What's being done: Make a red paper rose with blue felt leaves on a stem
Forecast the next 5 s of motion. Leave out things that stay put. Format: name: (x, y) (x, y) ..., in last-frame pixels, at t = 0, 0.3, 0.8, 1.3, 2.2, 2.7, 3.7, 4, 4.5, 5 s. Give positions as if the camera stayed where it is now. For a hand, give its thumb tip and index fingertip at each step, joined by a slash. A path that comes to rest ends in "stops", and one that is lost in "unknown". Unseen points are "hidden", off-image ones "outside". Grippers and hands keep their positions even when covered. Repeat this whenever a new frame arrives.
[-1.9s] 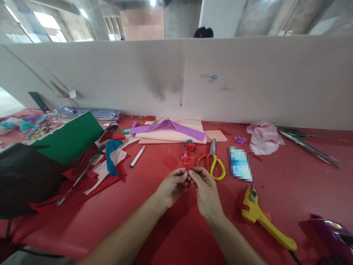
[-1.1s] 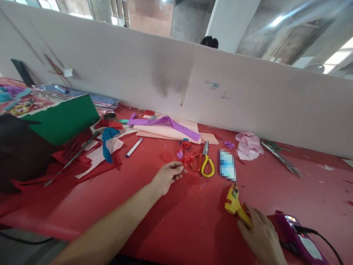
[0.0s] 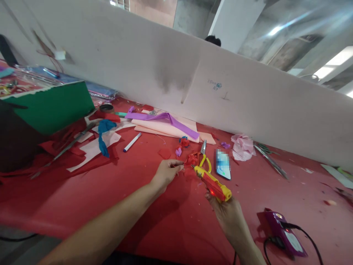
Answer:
yellow hot glue gun: (213, 185) (208, 183) (209, 182) (212, 183) (235, 211) stops
right hand: (207, 191)/(207, 192) (201, 187)/(203, 187) (201, 187)/(205, 191) (205, 188)/(208, 191) (191, 165)/(191, 164) (192, 164)/(194, 163) (189, 164)/(193, 165) (189, 164)/(191, 164) (192, 164)/(192, 164) (192, 164)/(193, 161)

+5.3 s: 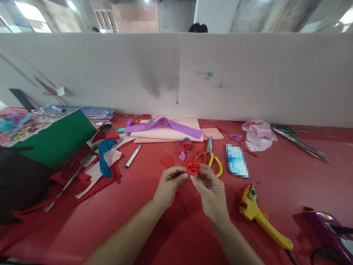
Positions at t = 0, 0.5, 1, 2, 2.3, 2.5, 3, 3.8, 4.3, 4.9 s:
red paper rose: (192, 169) (190, 175) (192, 165) (194, 166) (195, 173) (194, 176) (192, 166) (192, 164) (193, 167) (193, 172)
left hand: (190, 176)/(188, 172) (190, 178)/(189, 178) (192, 176)/(190, 174) (192, 174)/(192, 175) (188, 175)/(190, 178) (189, 176)/(193, 179) (193, 177)/(195, 180) (191, 176)/(194, 175) (192, 177)/(196, 177) (192, 179)/(193, 180)

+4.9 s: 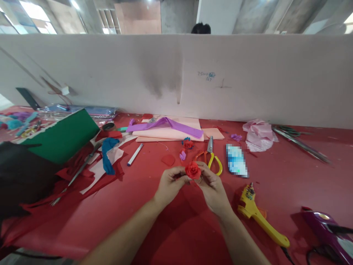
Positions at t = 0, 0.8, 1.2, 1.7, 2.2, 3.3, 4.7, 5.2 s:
red paper rose: (192, 171) (187, 160) (184, 164) (177, 161) (179, 153) (178, 162) (182, 161) (187, 166)
red paper petal: hidden hidden (191, 182) (191, 182) (191, 182) (191, 182) (204, 162) (195, 170)
left hand: (192, 177)/(193, 178) (189, 172)/(188, 172) (182, 166)/(183, 165) (179, 163)/(180, 161) (182, 166)/(179, 164) (185, 168)/(184, 167) (186, 170)/(186, 167) (188, 172)/(190, 169)
right hand: (193, 175)/(191, 173) (203, 166)/(200, 166) (214, 166)/(209, 178) (203, 168)/(204, 165) (202, 169)/(200, 171) (218, 165)/(217, 167) (204, 172)/(209, 162) (197, 173)/(200, 167)

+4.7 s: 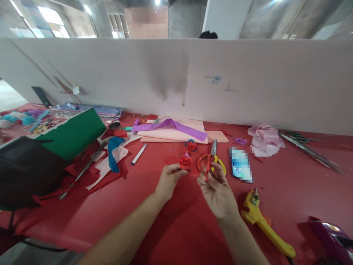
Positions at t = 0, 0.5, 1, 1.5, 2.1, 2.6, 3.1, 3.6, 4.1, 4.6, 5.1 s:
red paper rose: (185, 162) (190, 167) (192, 169) (192, 165) (190, 160) (192, 163) (191, 166) (192, 166) (194, 169) (195, 172) (184, 158)
red paper petal: (208, 164) (199, 172) (198, 172) (198, 170) (204, 166) (204, 166) (202, 166) (201, 169) (202, 170) (203, 174) (197, 169)
left hand: (189, 172)/(189, 169) (192, 174)/(193, 170) (190, 173)/(192, 171) (190, 172)/(191, 171) (190, 172)/(189, 169) (190, 173)/(190, 171) (193, 174)/(193, 172) (190, 173)/(192, 172) (187, 173)/(191, 175) (187, 174)/(192, 177) (190, 169)/(186, 168)
right hand: (208, 174)/(213, 165) (200, 175)/(204, 169) (196, 175)/(197, 171) (201, 174)/(199, 173) (201, 172)/(199, 180) (200, 175)/(196, 186) (200, 174)/(197, 183) (198, 179)/(193, 183) (195, 177)/(193, 172) (197, 177)/(196, 179) (199, 173)/(199, 180)

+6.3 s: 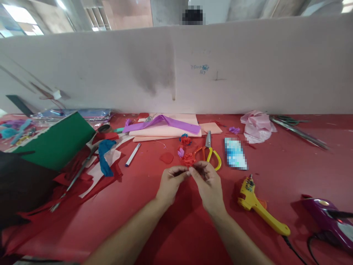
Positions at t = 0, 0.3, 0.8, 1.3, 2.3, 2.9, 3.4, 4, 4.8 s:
yellow hot glue gun: (259, 208) (259, 208) (259, 208) (252, 200) (214, 190) (217, 190) (219, 190) (221, 190) (231, 194)
left hand: (192, 173)/(191, 171) (192, 174)/(189, 172) (186, 168)/(182, 168) (184, 168)/(179, 167) (191, 172)/(188, 173) (191, 173)/(187, 174) (189, 172)/(187, 174) (187, 173)/(187, 173) (182, 170)/(182, 168)
right hand: (192, 168)/(194, 166) (193, 168)/(196, 161) (245, 194)/(242, 187) (259, 209)/(254, 199) (207, 194)/(212, 196) (209, 194)/(212, 194) (210, 193)/(211, 189) (210, 195)/(212, 191) (228, 198)/(235, 199)

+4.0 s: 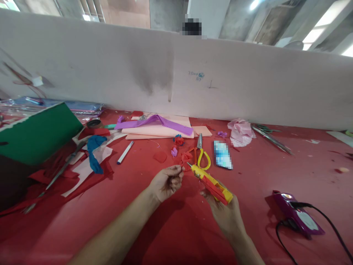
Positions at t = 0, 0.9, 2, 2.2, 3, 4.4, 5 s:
red paper rose: (186, 158) (180, 155) (168, 145) (170, 148) (176, 151) (182, 158) (182, 160)
yellow hot glue gun: (212, 185) (220, 189) (239, 201) stops
red paper petal: hidden (191, 181) (189, 154) (189, 153) (183, 151) (189, 158) (189, 161)
left hand: (182, 171)/(181, 171) (177, 167)/(176, 166) (169, 157)/(167, 157) (173, 159)/(171, 159) (179, 163)/(178, 160) (182, 166)/(183, 161) (179, 166)/(182, 160)
right hand: (202, 190)/(203, 187) (216, 193)/(222, 194) (194, 154)/(194, 156) (193, 156)/(194, 159) (183, 163)/(182, 162) (186, 166)/(189, 163) (182, 166)/(184, 157)

